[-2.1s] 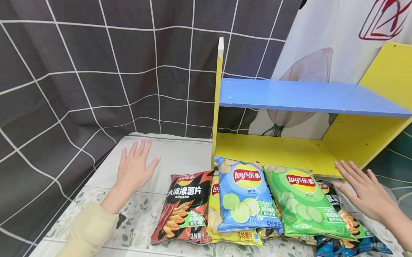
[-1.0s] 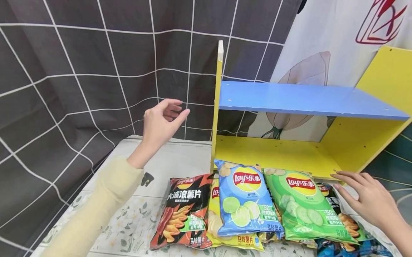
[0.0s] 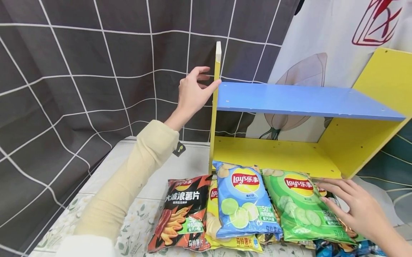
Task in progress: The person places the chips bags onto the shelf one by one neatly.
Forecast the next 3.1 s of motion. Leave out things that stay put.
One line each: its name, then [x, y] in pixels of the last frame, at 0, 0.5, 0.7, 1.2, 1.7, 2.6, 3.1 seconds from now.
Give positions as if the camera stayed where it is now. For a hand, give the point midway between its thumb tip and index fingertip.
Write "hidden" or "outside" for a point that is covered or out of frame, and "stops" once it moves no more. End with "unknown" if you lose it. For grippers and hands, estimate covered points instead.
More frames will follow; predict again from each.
green Lay's cucumber chips bag: [301, 206] [301, 206] [301, 206] [299, 206] [297, 203] [312, 185] [322, 141]
right hand: [322, 195] [316, 204] [313, 211] [307, 223] [310, 215] [343, 201] [361, 162]

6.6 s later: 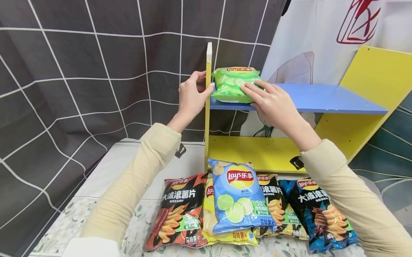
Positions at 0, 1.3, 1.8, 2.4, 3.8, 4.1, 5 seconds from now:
light blue Lay's lime chips bag: [240, 198] [240, 198] [240, 198] [240, 198] [239, 193] [240, 192] [254, 180]
right hand: [250, 95] [250, 129] [248, 167] [244, 199] [248, 201] [253, 199] [270, 190]

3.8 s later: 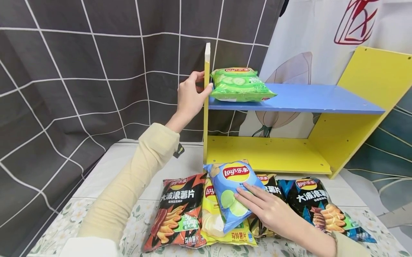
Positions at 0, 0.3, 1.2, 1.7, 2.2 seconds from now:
light blue Lay's lime chips bag: [238, 193] [238, 192] [253, 180] [263, 165] [280, 140]
right hand: [247, 201] [252, 199] [268, 190] [282, 179] [303, 156]

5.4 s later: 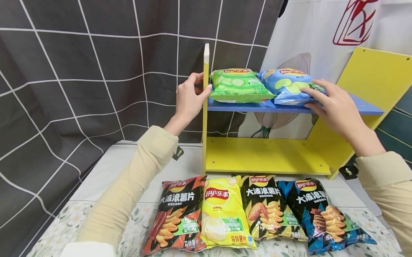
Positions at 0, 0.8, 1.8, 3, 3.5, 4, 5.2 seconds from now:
right hand: [309, 98] [307, 96] [308, 102] [322, 178] [325, 213] [326, 234] [326, 232]

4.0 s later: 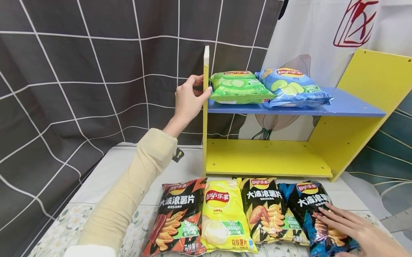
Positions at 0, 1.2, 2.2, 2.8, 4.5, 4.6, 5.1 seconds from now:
black and blue Lay's wavy chips bag: [322, 217] [320, 215] [322, 208] [336, 200] [370, 99] [371, 92] [357, 79]
right hand: [328, 239] [329, 236] [342, 222] [363, 219] [404, 117] [404, 108] [393, 85]

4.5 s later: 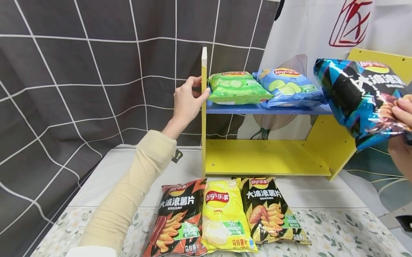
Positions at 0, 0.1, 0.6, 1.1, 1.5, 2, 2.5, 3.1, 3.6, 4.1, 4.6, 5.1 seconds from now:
black and blue Lay's wavy chips bag: [366, 98] [367, 91] [353, 79] [347, 83] [342, 84] [343, 88] [343, 88] [345, 89] [347, 89] [351, 90] stops
right hand: [399, 115] [398, 106] [388, 84] [379, 84] [375, 85] [374, 86] [368, 91] [364, 95] [358, 100] [333, 125] [291, 166] [273, 198]

